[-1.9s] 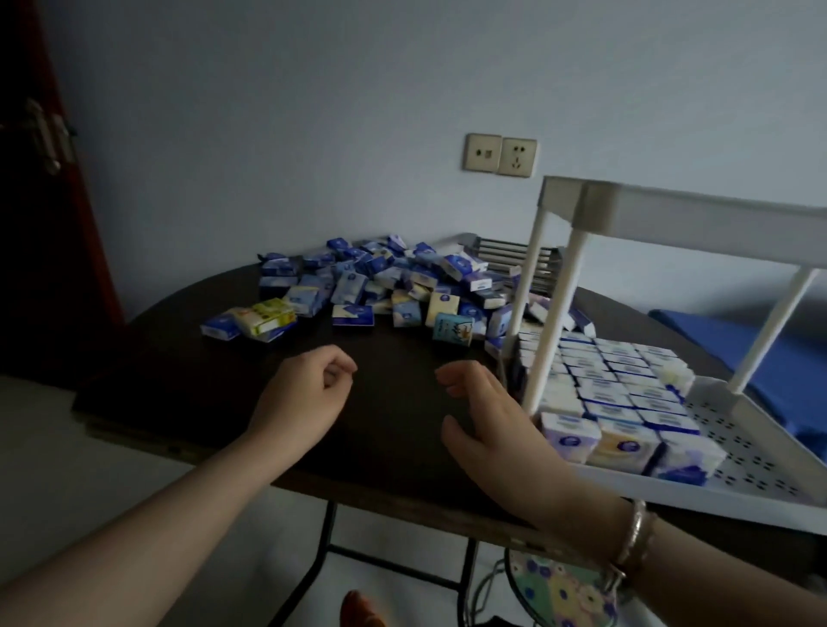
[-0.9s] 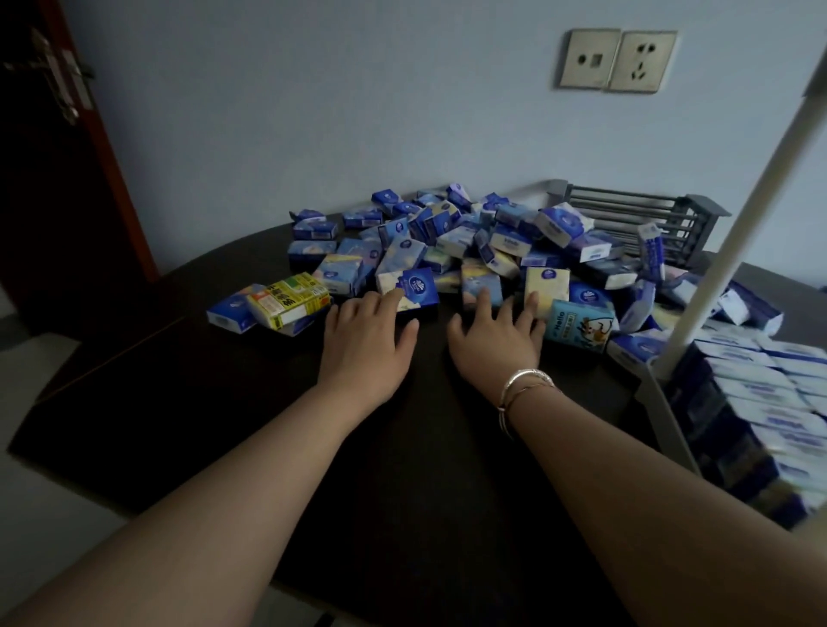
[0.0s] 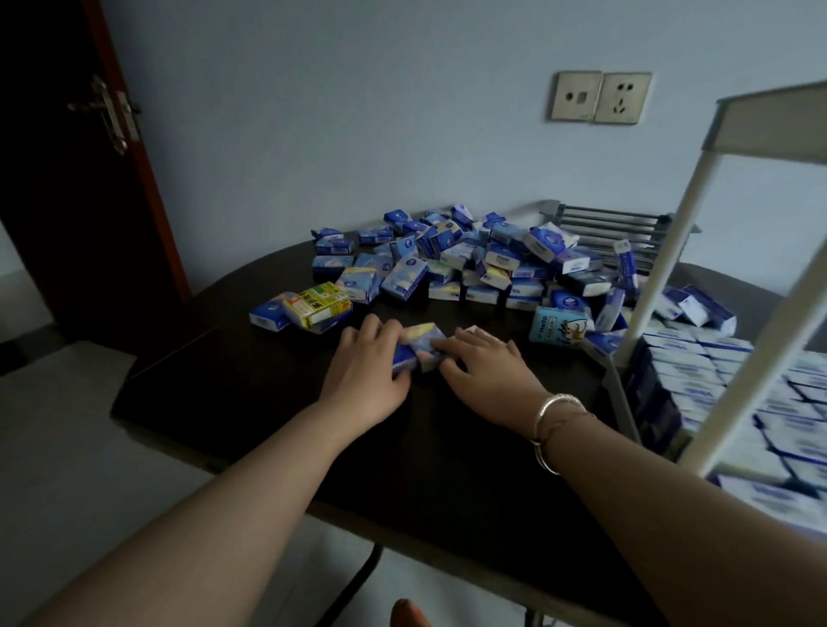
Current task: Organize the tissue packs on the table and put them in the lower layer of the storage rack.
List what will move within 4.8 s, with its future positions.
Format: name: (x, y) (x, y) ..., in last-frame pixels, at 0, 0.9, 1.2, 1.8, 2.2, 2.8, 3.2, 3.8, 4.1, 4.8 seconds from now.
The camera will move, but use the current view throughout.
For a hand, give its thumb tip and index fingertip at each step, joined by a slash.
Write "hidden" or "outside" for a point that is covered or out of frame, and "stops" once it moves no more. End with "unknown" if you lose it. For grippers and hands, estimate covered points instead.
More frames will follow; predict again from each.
bunch of blue and cream tissue packs: (425, 345) (506, 479) (493, 468) (733, 457) outside outside outside outside stops
left hand: (411, 363)/(408, 336) (475, 524)/(501, 439) (479, 521)/(470, 428) (781, 546)/(690, 412) outside outside outside outside (678, 493)/(718, 509) (418, 313)/(414, 277)
right hand: (440, 355)/(431, 334) (536, 490)/(525, 407) (525, 475)/(533, 413) (798, 488)/(758, 415) outside outside outside outside outside/(819, 451) (484, 289)/(490, 243)

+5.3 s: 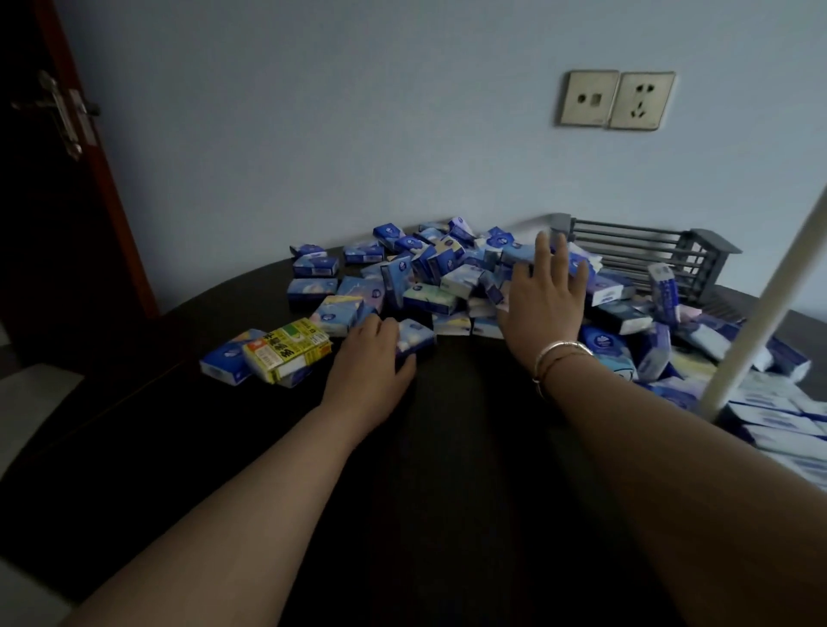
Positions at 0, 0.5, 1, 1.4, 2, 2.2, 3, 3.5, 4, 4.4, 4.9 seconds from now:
bunch of blue and lilac tissue packs: (411, 337) (442, 362) hidden hidden hidden outside outside stops
bunch of pastel tissue packs: hidden hidden hidden hidden hidden hidden hidden hidden (429, 305) (424, 298) (425, 322)
left hand: (415, 350)/(401, 330) (401, 375)/(390, 382) unknown
right hand: (505, 298)/(519, 262) (463, 370)/(484, 326) unknown

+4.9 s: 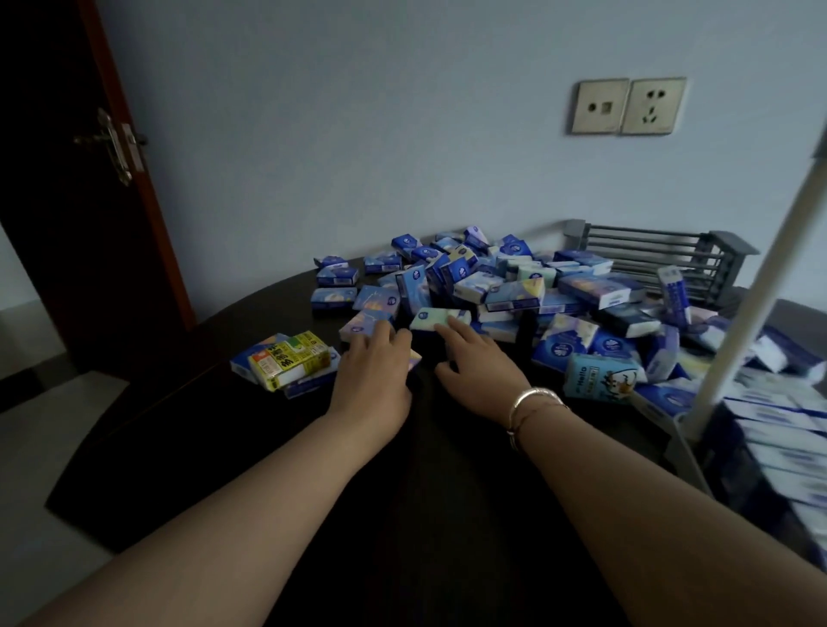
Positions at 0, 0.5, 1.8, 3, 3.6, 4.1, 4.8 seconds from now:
bunch of pastel tissue packs: (433, 326) (470, 508) hidden outside outside outside outside
left hand: (400, 374)/(409, 327) (458, 491)/(414, 400) outside outside outside outside outside
right hand: (436, 362)/(437, 320) (531, 615)/(470, 496) unknown

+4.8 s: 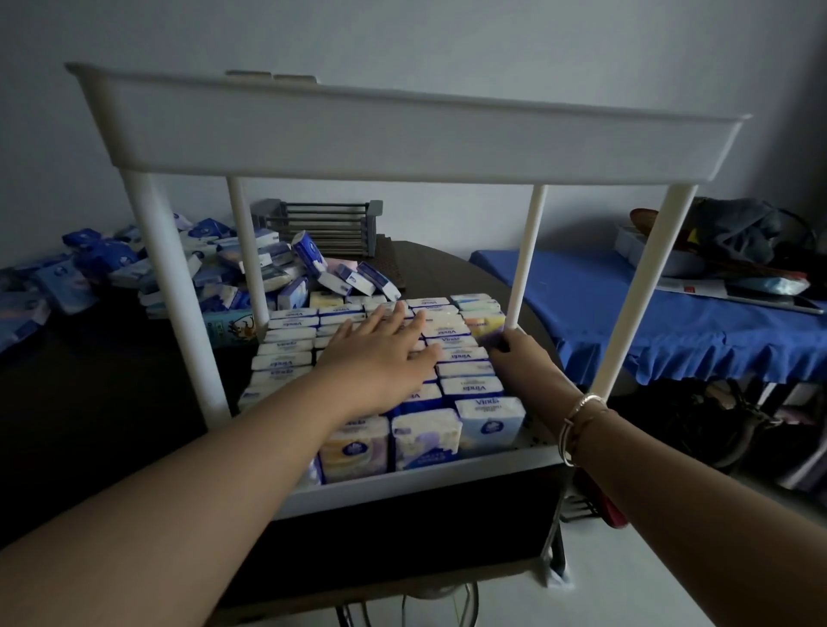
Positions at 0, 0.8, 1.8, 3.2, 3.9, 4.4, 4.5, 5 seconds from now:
bunch of light blue tissue packs: hidden outside outside (8, 430) outside outside outside (24, 490)
left hand: (438, 341)/(424, 305) (25, 450)/(53, 468) (40, 345)/outside (79, 426)/(56, 377) (12, 434)/outside outside outside (241, 487)/(147, 324)
right hand: (487, 349)/(474, 345) (160, 407)/(69, 379) (127, 300)/(117, 253) (154, 366)/(171, 325) (116, 368)/(136, 314) outside/(33, 357) outside (15, 521)/(210, 387)

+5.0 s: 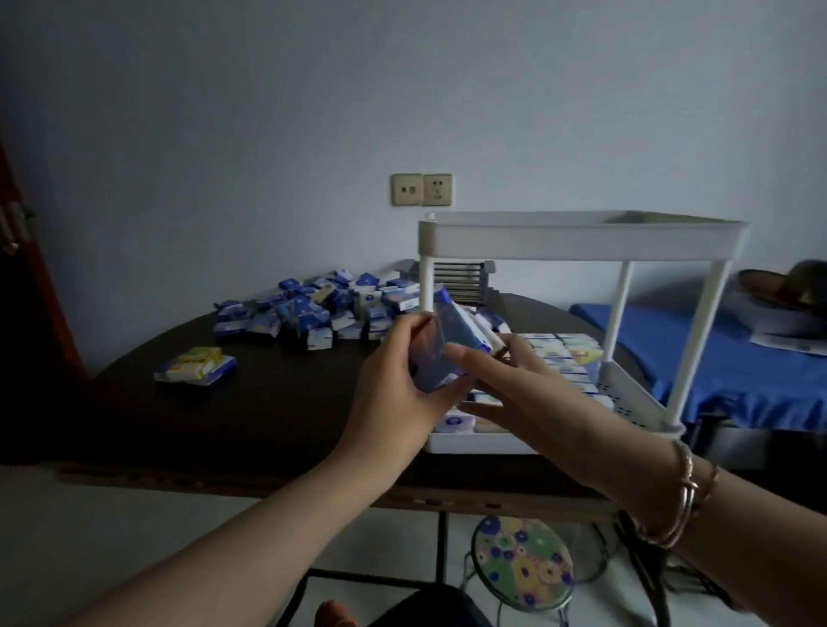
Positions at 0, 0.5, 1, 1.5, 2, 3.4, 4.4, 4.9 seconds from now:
bunch of light blue tissue packs: (452, 345) (629, 347) (597, 376) (594, 371) hidden hidden hidden (598, 369)
bunch of blue and white tissue packs: hidden hidden hidden hidden (327, 333) (291, 339) (298, 429) (303, 421)
left hand: (477, 379)/(448, 314) (602, 397)/(563, 335) (579, 420)/(559, 363) (578, 420)/(557, 362) (492, 392)/(494, 376) (310, 345)/(293, 344) (333, 405)/(311, 398) (319, 417)/(306, 378)
right hand: (445, 356)/(454, 346) (612, 361)/(639, 324) (608, 401)/(605, 361) (601, 398)/(605, 379) (544, 361)/(511, 343) (333, 338)/(331, 320) (345, 460)/(290, 434) (321, 437)/(345, 419)

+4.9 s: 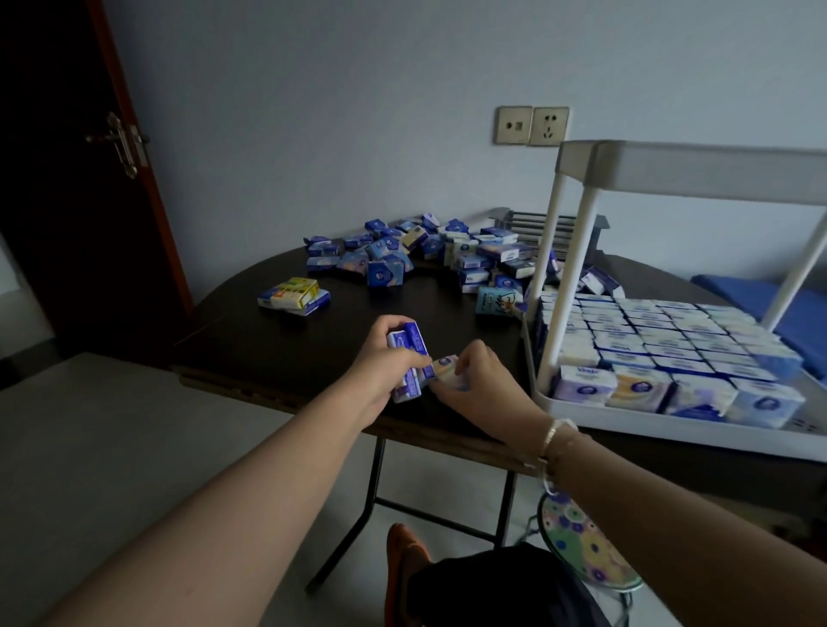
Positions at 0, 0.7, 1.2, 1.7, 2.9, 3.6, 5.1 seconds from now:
bunch of blue and white tissue packs: (420, 365) (608, 285) outside outside outside stops
bunch of dark blue tissue packs: (384, 273) (384, 273) (384, 273) (384, 273) (384, 273) (384, 273) (434, 333)
left hand: (431, 362)/(418, 320) (625, 281)/(600, 219) outside (780, 403)/(768, 342) (610, 395)/(627, 365) (363, 315)/(363, 283) (418, 349)/(414, 298)
right hand: (431, 383)/(457, 368) (633, 303)/(618, 278) outside outside (736, 369)/(672, 331) (422, 305)/(422, 277) (461, 336)/(462, 299)

